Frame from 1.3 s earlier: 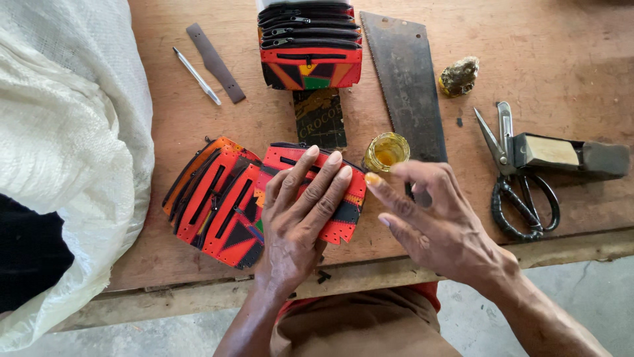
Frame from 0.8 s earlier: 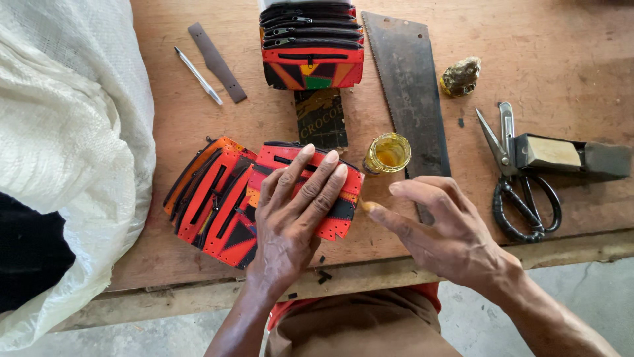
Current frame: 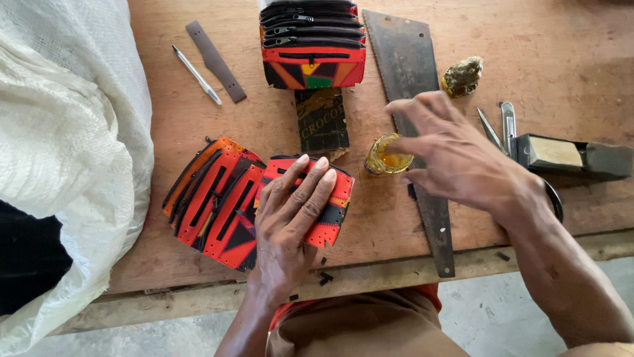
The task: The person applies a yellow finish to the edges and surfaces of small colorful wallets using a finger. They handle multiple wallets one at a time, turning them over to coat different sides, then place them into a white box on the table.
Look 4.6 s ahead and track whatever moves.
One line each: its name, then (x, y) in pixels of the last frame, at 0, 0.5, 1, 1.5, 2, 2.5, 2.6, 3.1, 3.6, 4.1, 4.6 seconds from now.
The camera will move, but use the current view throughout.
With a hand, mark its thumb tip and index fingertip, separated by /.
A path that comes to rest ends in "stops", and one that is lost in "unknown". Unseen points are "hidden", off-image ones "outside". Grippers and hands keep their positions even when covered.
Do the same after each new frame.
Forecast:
red patchwork zip wallet: (306, 199) (308, 198) (313, 198) (308, 198) (302, 193) (301, 191) (298, 190) (315, 197) (307, 214) (292, 250) (301, 251)
left hand: (328, 211)/(331, 172) (331, 209)/(336, 173) (337, 211)/(343, 172) (336, 210)/(345, 172) (319, 202)/(339, 164) (316, 200)/(337, 162) (313, 199)/(333, 160) (328, 207)/(336, 165) (317, 217)/(302, 198) (312, 239)/(309, 211) (341, 252)/(341, 218)
right hand: (407, 186)/(388, 155) (448, 171)/(473, 121) (387, 269)/(371, 183) (387, 250)/(366, 190) (383, 245)/(354, 214) (371, 243)/(354, 189) (371, 251)/(348, 205) (362, 244)/(359, 194) (412, 196)/(407, 151) (404, 189)/(395, 157) (394, 271)/(368, 209)

